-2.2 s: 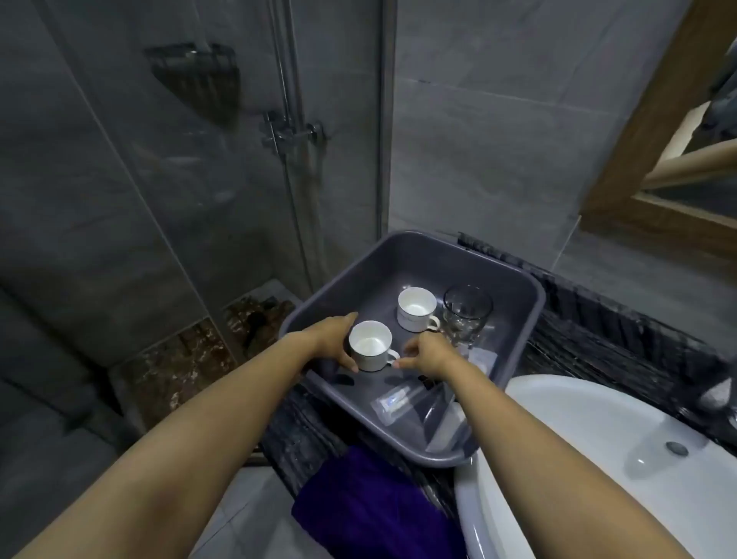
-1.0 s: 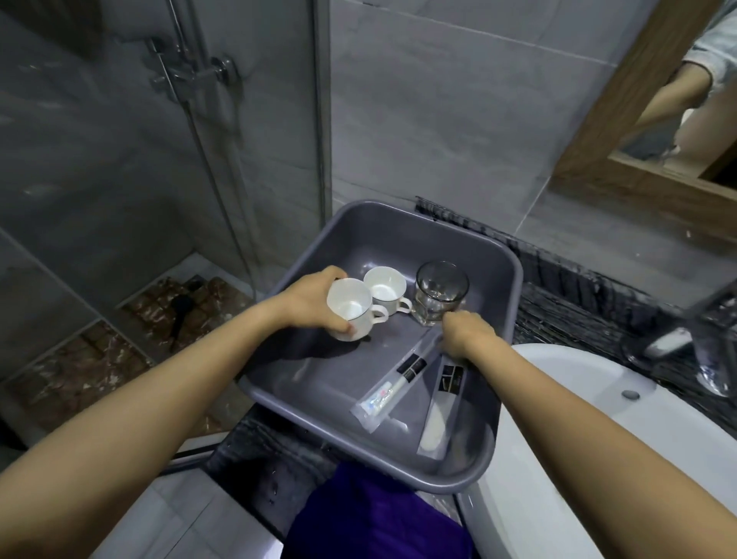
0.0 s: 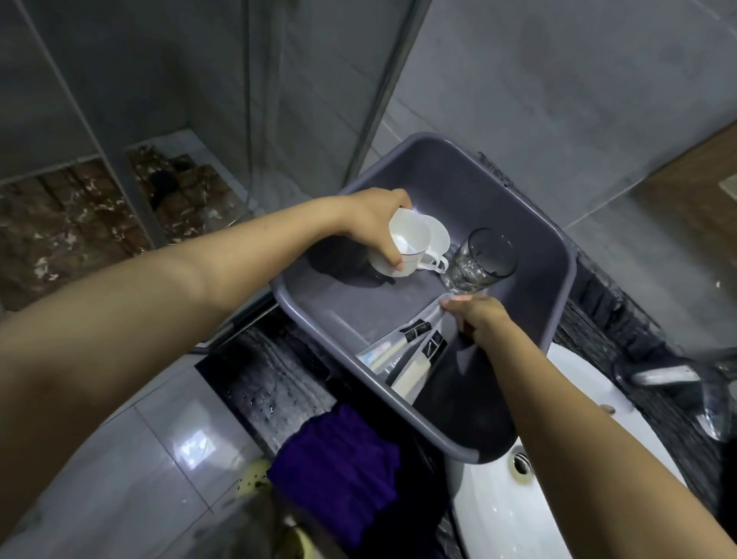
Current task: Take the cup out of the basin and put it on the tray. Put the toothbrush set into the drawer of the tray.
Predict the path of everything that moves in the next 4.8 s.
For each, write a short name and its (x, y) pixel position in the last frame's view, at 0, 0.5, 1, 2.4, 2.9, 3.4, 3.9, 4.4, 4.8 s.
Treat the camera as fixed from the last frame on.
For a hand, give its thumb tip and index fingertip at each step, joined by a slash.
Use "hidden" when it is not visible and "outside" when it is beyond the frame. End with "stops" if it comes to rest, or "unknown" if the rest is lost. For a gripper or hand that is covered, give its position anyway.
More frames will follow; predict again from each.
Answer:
white ceramic cup: (407, 242) (447, 225) outside outside outside outside stops
wrapped toothbrush set: (403, 335) (473, 296) outside outside outside outside outside outside outside
wrapped comb packet: (424, 360) (494, 309) outside outside outside outside outside outside outside
left hand: (400, 266)/(407, 213) (444, 252)/(450, 192) outside outside outside outside outside outside outside
right hand: (438, 305)/(448, 305) (513, 259)/(531, 261) outside outside outside outside outside outside outside

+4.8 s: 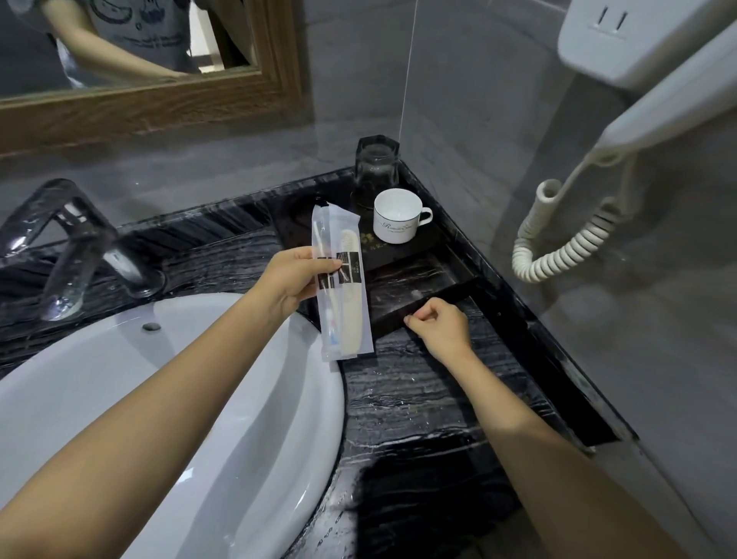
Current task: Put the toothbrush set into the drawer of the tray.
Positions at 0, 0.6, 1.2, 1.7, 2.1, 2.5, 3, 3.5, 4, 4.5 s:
wrapped toothbrush set: (328, 282) (351, 300) (333, 294) (294, 286) (297, 285) (304, 287) (338, 278) (384, 266) (436, 306) (433, 303)
wrapped comb packet: (350, 280) (374, 296) (400, 285) (396, 302) (385, 311) stops
dark wooden tray drawer: (401, 297) (413, 317) (407, 329) stops
left hand: (340, 266)/(342, 257) (363, 280)/(366, 271) (334, 271)/(341, 266) (294, 265)/(300, 260) (297, 265)/(302, 260) (305, 267)/(310, 262) (340, 256)/(344, 253) (367, 233)/(373, 236) (358, 291)/(347, 254) (361, 296)/(347, 254)
right hand: (405, 318)/(417, 324) (432, 343)/(440, 351) (406, 294)/(408, 294) (394, 302)/(412, 299) (390, 305)/(391, 305) (389, 313)/(393, 310) (361, 294)/(358, 309) (407, 292)/(405, 286) (454, 316)/(461, 316) (448, 313)/(450, 313)

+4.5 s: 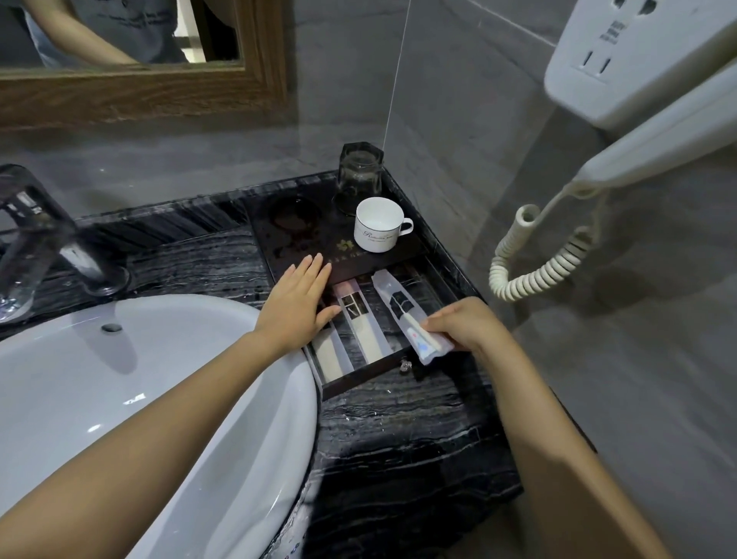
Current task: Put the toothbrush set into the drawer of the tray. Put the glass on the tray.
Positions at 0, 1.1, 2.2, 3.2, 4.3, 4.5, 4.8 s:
wrapped toothbrush set: (410, 315) (397, 305) (402, 303) hidden hidden hidden hidden
dark wooden tray drawer: (389, 338) (389, 338) (391, 331) (366, 287) stops
left hand: (338, 304)/(325, 260) (340, 306)/(326, 261) (327, 302)/(313, 261) (332, 305)/(313, 262) (282, 329)/(272, 289) (190, 340)/(192, 327) outside
right hand: (424, 326)/(426, 325) (412, 322)/(418, 316) (398, 359)/(409, 361) (363, 291)/(368, 291) (318, 333)/(345, 302) (254, 337)/(286, 325) (14, 389)/(42, 376)

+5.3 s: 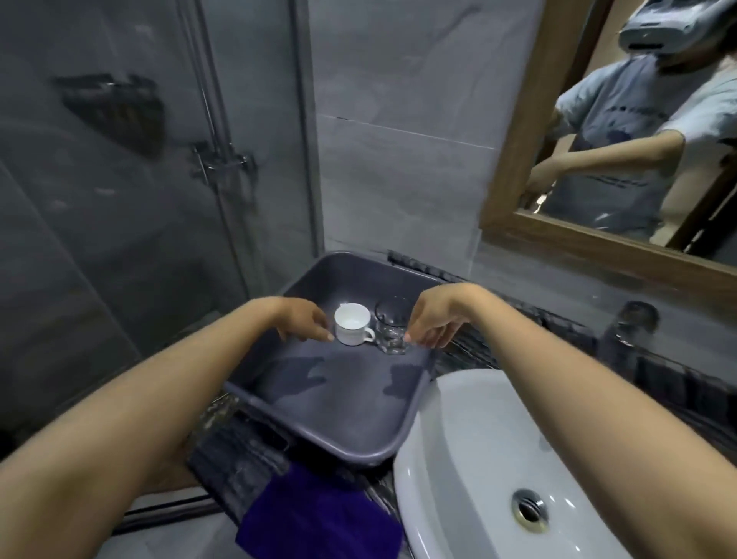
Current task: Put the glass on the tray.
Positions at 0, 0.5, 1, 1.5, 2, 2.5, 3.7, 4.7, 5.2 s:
white ceramic cup: (352, 324) (351, 323) (352, 322) (347, 316) (392, 273) (640, 337) outside outside outside
clear drinking glass: (393, 324) (393, 318) (391, 316) (385, 301) (452, 245) outside outside outside outside
left hand: (333, 340)/(326, 329) (345, 345)/(331, 309) (358, 340)/(349, 306) (355, 331)/(348, 303) (400, 294)/(393, 257) (670, 374)/(634, 309) outside outside outside
right hand: (404, 341)/(412, 340) (370, 336)/(409, 332) (366, 329)/(410, 310) (365, 309)/(404, 293) (427, 249)/(476, 223) outside outside outside outside

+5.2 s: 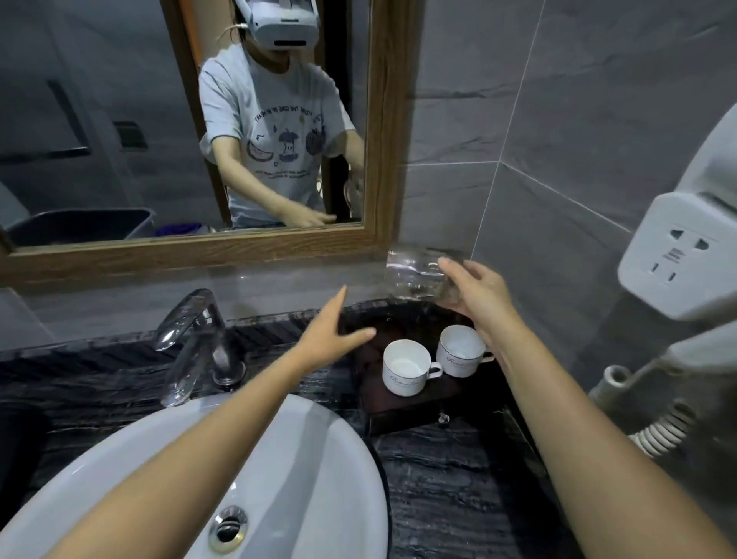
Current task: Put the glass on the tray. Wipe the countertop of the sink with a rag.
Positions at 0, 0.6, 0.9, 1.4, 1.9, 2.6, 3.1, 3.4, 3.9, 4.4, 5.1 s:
clear drinking glass: (423, 274) (383, 313) (380, 316) (379, 313) stops
purple rag: outside outside outside outside outside outside outside outside outside outside (454, 457)
left hand: (377, 330)/(348, 285) (377, 385)/(359, 343) (376, 387)/(359, 345) (374, 383)/(359, 344) (362, 377)/(349, 346) outside/(60, 557) outside outside outside outside (424, 475)/(422, 444)
right hand: (436, 260)/(442, 265) (377, 310)/(391, 276) (371, 316)/(383, 281) (368, 317)/(381, 276) (377, 340)/(391, 300) (124, 549)/(151, 512) outside outside outside outside (490, 475)/(482, 459)

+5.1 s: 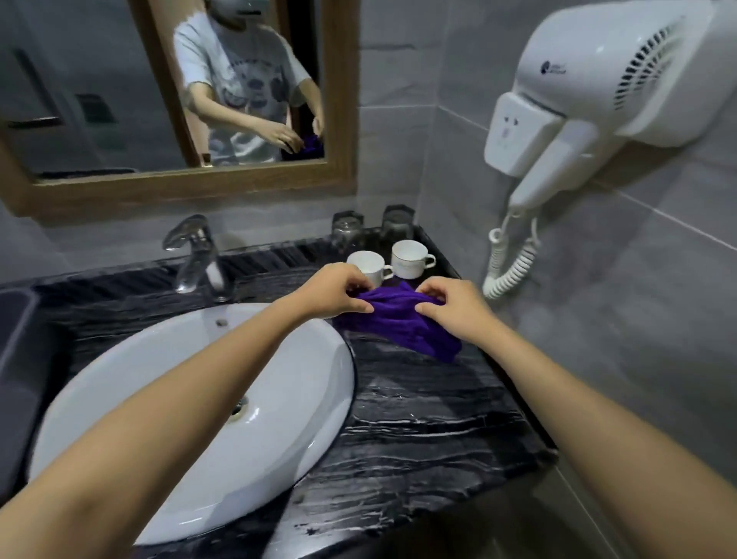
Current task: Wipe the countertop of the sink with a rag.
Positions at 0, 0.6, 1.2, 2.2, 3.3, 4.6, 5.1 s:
purple rag: (400, 319) (485, 394) (482, 382) (421, 349) (395, 380) (388, 453) (481, 414)
left hand: (371, 310)/(371, 296) (467, 348)/(482, 340) (367, 352)/(345, 332) (360, 353)/(351, 319) (363, 397)/(342, 361) (355, 430)/(332, 389) (357, 431)/(335, 390)
right hand: (416, 308)/(411, 300) (499, 383)/(507, 377) (453, 370)/(461, 344) (399, 341)/(388, 322) (376, 376)/(356, 361) (370, 450)/(369, 403) (489, 402)/(480, 378)

